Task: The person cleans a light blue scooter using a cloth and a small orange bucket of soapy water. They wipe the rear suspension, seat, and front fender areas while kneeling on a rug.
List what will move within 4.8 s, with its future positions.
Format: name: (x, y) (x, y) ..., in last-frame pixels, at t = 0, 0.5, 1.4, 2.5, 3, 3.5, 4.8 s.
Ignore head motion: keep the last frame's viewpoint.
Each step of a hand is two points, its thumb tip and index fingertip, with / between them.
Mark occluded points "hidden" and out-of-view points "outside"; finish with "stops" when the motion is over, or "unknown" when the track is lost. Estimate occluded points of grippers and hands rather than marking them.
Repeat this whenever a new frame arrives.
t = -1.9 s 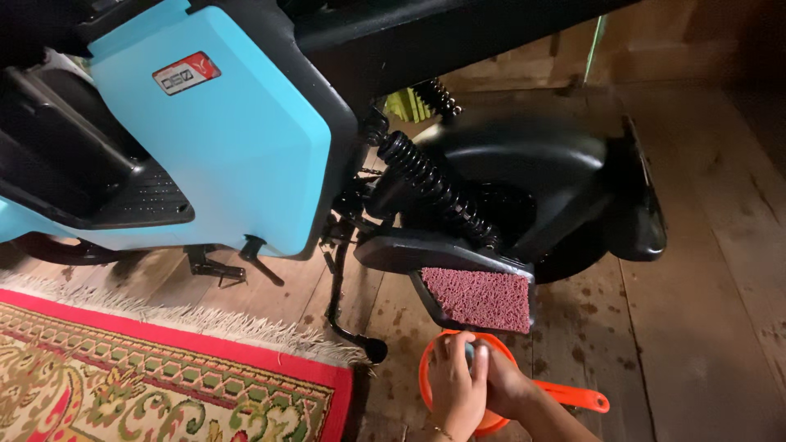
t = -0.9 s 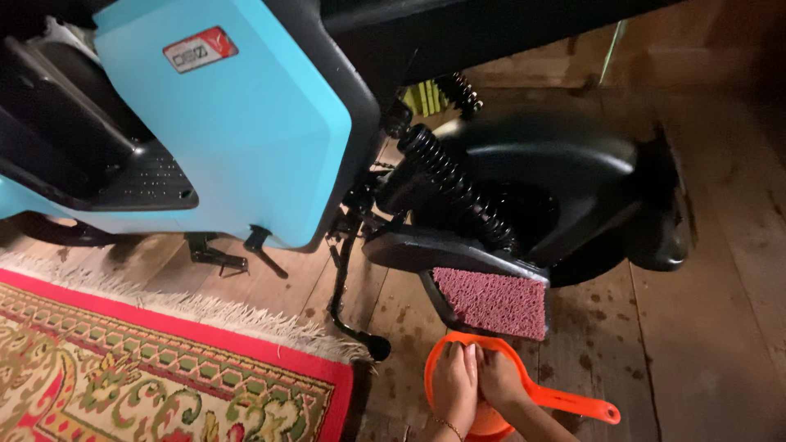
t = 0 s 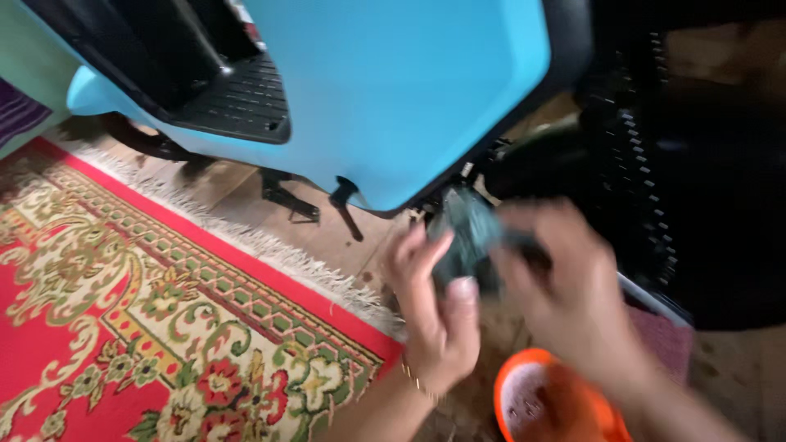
grey-blue cloth: (468, 242) (411, 186) (319, 94) outside outside outside (752, 201)
left hand: (464, 279)/(450, 242) outside (424, 120)/(418, 90) outside outside outside (602, 143)/(575, 151)
right hand: (500, 263)/(502, 227) (501, 242)/(505, 216) (501, 242)/(508, 216) (510, 288)/(509, 248) (657, 362)/(655, 333) outside (694, 166)/(660, 142)

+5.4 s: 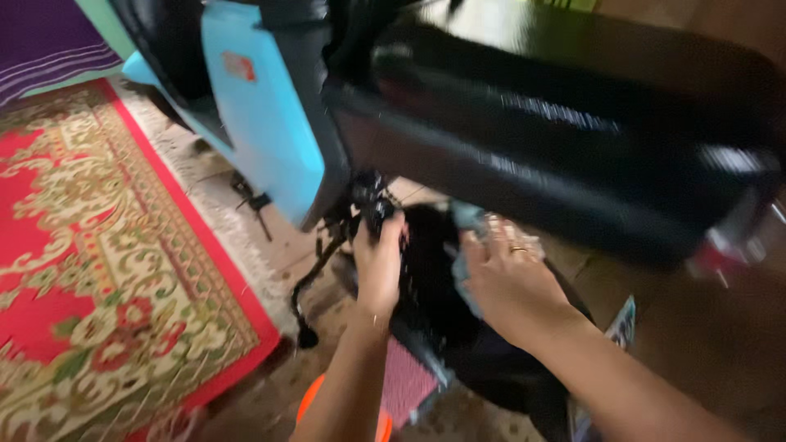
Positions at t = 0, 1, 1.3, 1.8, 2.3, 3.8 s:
grey-blue cloth: (475, 246) (539, 308) (571, 436) (607, 353) (627, 352) outside
left hand: (395, 218)/(397, 220) (404, 222)/(378, 217) (406, 223)/(376, 217) (404, 231)/(364, 220) (409, 237)/(370, 228) (346, 376)/(332, 349)
right hand: (475, 283)/(474, 231) (498, 364)/(520, 317) outside/(537, 432) (609, 356)/(621, 331) (617, 362)/(632, 346) outside

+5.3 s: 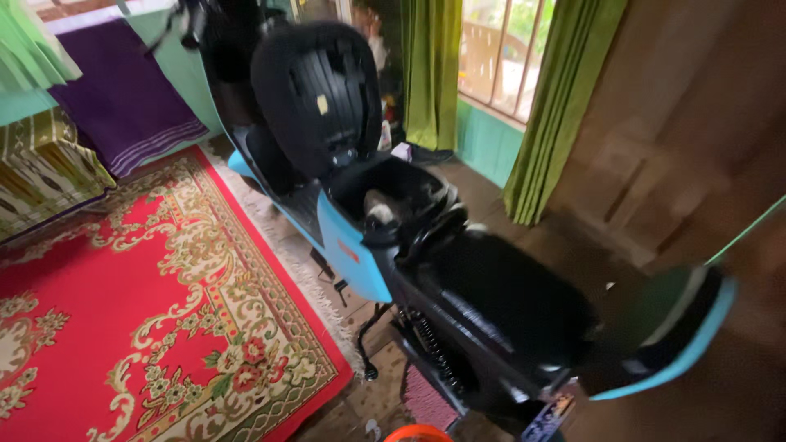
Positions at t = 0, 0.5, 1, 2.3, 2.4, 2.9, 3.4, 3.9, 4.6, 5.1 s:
small orange bucket with handle: hidden outside (549, 404) (573, 234) (563, 227) (553, 178) (514, 121) (447, 86) (417, 33) (361, 38)
grey-blue cloth: hidden hidden hidden (556, 256) (546, 248) (540, 196) (502, 139) (440, 107) (410, 51) (358, 57)

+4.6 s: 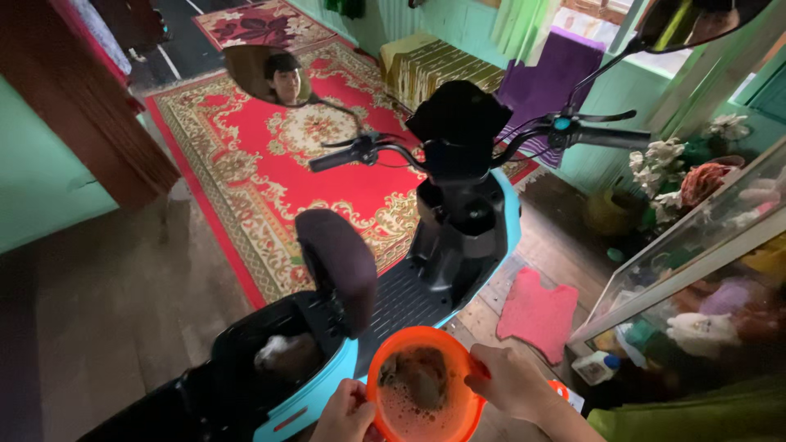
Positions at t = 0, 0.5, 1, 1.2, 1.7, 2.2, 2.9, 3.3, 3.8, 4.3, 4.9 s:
small orange bucket with handle: (425, 386) (482, 311) (535, 253) (552, 239) (566, 212) (553, 195) (528, 168) (530, 159) (522, 159) (518, 154) (514, 160)
grey-blue cloth: (416, 377) (476, 305) (530, 242) (548, 230) hidden hidden (526, 163) (528, 153) (517, 153) (514, 148) (508, 155)
left hand: (373, 403)/(367, 397) (434, 336)/(427, 333) (501, 260)/(493, 261) (521, 248)/(514, 251) (546, 223)/(534, 224) (549, 200)/(544, 202) (526, 195)/(517, 200) (529, 186)/(525, 190) (524, 183)/(519, 189) (522, 179)/(513, 185) (515, 200)/(509, 206)
right hand: (467, 379)/(475, 365) (524, 294)/(529, 283) (568, 233)/(578, 227) (582, 219)/(588, 213) (589, 186)/(594, 184) (564, 163)/(563, 157) (538, 138)/(536, 131) (536, 126)/(534, 119) (527, 129)/(526, 121) (523, 119)/(519, 116) (523, 113)/(518, 111)

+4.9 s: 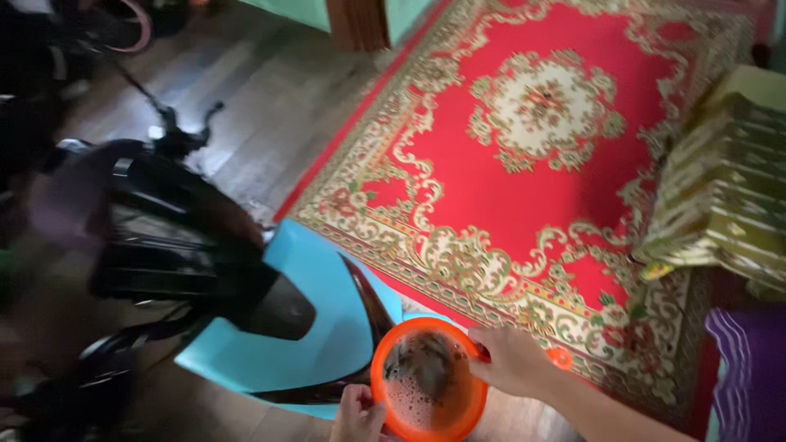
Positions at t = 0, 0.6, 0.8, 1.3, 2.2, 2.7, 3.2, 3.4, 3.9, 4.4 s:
small orange bucket with handle: (429, 379) (482, 357) (489, 355) (494, 359) (513, 329) stops
grey-blue cloth: (422, 365) (481, 352) (486, 348) (492, 357) (508, 330) (512, 336) (522, 327) (528, 330) hidden hidden
left hand: (382, 402)/(369, 394) (450, 380)/(438, 376) (459, 377)/(449, 374) (472, 367)/(466, 365) (493, 334)/(487, 330) (506, 329)/(503, 323) (524, 322)/(518, 316) (528, 329)/(527, 323) (524, 325)/(517, 324) (520, 321)/(513, 320)
right hand: (472, 364)/(481, 353) (506, 336)/(508, 328) (510, 337)/(516, 331) (511, 355)/(518, 350) (520, 335)/(508, 325) (510, 338)/(507, 324) (529, 315)/(520, 315) (530, 313)/(515, 319) (522, 314)/(510, 320) (518, 310)/(511, 317)

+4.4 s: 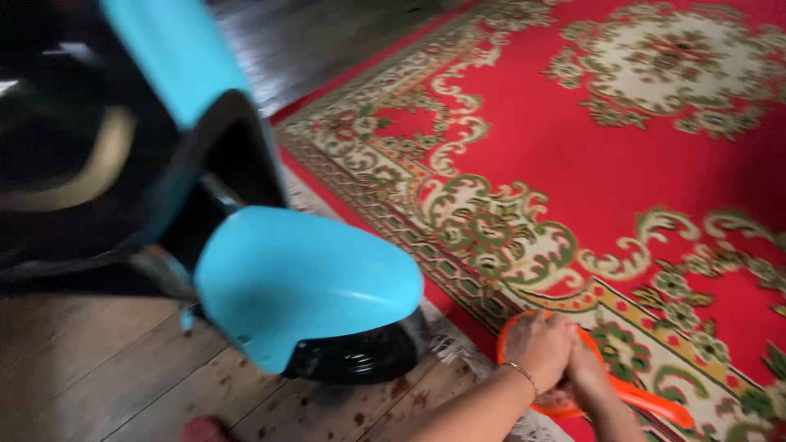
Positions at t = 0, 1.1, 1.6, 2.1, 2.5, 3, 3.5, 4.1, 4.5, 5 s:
grey-blue cloth: hidden (281, 297) outside outside (89, 334) hidden hidden hidden (150, 341) (258, 325)
left hand: (572, 326)/(556, 324) (193, 287)/(185, 276) (196, 254)/(210, 244) (202, 254)/(217, 244) (152, 298)/(184, 303) (162, 322)/(185, 321) (178, 319)/(195, 309) (172, 306)/(203, 316) (161, 308)/(177, 307) (261, 272)/(267, 254)
right hand: (569, 324)/(551, 338) (281, 305)/(269, 270) outside (45, 256)/outside (106, 326)/(95, 287) (148, 281)/(158, 264) (190, 254)/(203, 240) (187, 292)/(202, 281) (143, 376)/(151, 350) (192, 391)/(187, 364)

